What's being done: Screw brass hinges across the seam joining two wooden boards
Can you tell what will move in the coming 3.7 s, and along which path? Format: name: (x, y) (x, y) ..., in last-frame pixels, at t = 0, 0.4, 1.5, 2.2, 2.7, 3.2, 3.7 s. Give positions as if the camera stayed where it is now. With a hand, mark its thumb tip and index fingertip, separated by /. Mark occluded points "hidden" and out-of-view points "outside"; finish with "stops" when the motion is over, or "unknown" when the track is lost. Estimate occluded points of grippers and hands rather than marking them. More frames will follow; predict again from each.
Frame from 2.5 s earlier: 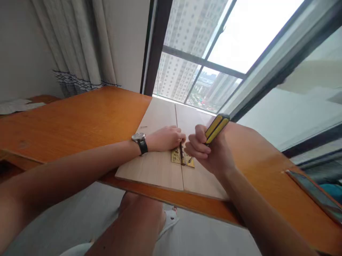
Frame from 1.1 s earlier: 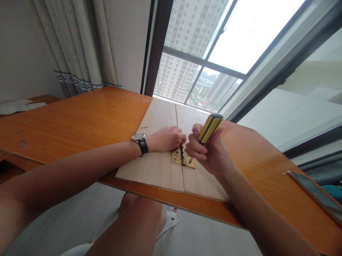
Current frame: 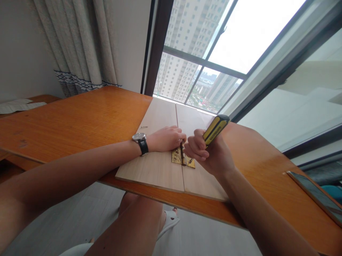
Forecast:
left hand: (181, 143)/(182, 146) (182, 142)/(181, 145) (185, 146)/(183, 145) (184, 145)/(181, 146) (185, 149)/(182, 146) (187, 151)/(182, 147) (187, 152)/(182, 148)
right hand: (223, 120)/(204, 150) (221, 131)/(198, 143) (222, 131)/(192, 147) (218, 130)/(197, 150) (218, 133)/(196, 152) (217, 132)/(194, 151) (218, 132)/(192, 151)

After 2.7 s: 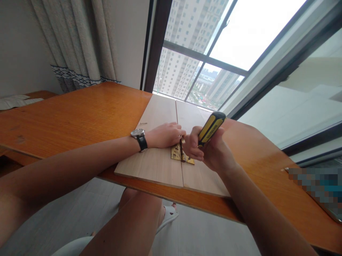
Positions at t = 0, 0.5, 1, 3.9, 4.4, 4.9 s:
right hand: (218, 128)/(195, 148) (217, 127)/(193, 147) (218, 127)/(192, 147) (219, 128)/(182, 139) (222, 128)/(183, 143) (223, 128)/(184, 146)

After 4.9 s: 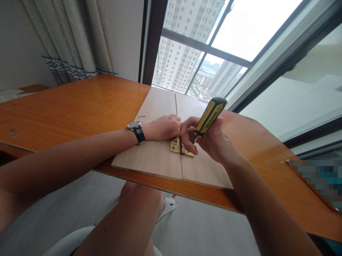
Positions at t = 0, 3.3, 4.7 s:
yellow and black screwdriver: (208, 119) (216, 119) (211, 118)
right hand: (226, 115)/(183, 137) (242, 116)/(203, 131) (216, 122)/(193, 131)

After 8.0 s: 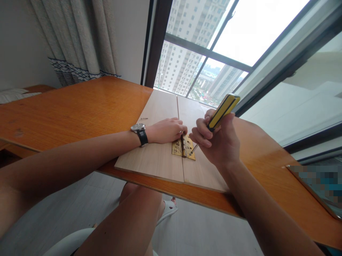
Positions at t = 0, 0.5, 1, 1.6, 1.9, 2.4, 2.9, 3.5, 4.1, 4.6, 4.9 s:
yellow and black screwdriver: (220, 115) (219, 117) (210, 120) (208, 123) stops
left hand: (181, 133)/(184, 136) (182, 133)/(184, 137) (185, 136)/(185, 138) (186, 138)/(184, 139) (187, 139)/(184, 139) (187, 139)/(185, 138) (189, 142)/(185, 141) stops
right hand: (233, 108)/(208, 123) (236, 106)/(206, 125) (222, 116)/(198, 128) (217, 122)/(192, 131) (216, 122)/(191, 132) (214, 123)/(190, 132) (215, 122)/(186, 134) (216, 121)/(186, 133) (216, 121)/(186, 134) (216, 121)/(185, 135) (216, 123)/(184, 140)

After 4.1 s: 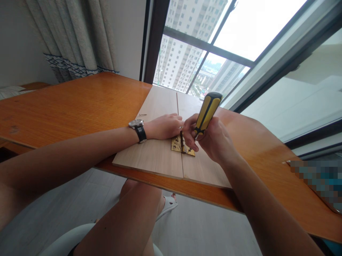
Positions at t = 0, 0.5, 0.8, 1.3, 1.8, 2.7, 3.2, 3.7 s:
yellow and black screwdriver: (206, 116) (206, 116) (206, 116) (205, 117) (205, 118) (206, 118) (208, 119) (215, 117)
right hand: (216, 115)/(185, 129) (216, 114)/(184, 130) (216, 116)/(183, 136) (212, 121)/(182, 138) (215, 119)/(181, 139) (219, 116)/(198, 134) (229, 111)/(194, 128) (221, 111)/(202, 133)

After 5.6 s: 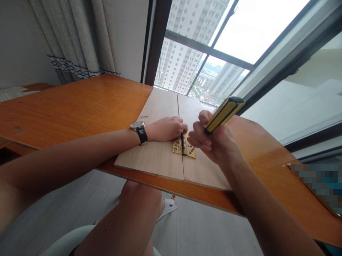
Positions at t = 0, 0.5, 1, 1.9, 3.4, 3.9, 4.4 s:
yellow and black screwdriver: (219, 119) (219, 117) (222, 115) (214, 121) (210, 120) stops
right hand: (222, 124)/(205, 127) (229, 110)/(203, 129) (237, 99)/(207, 124) (225, 114)/(194, 129) (224, 120)/(184, 140) stops

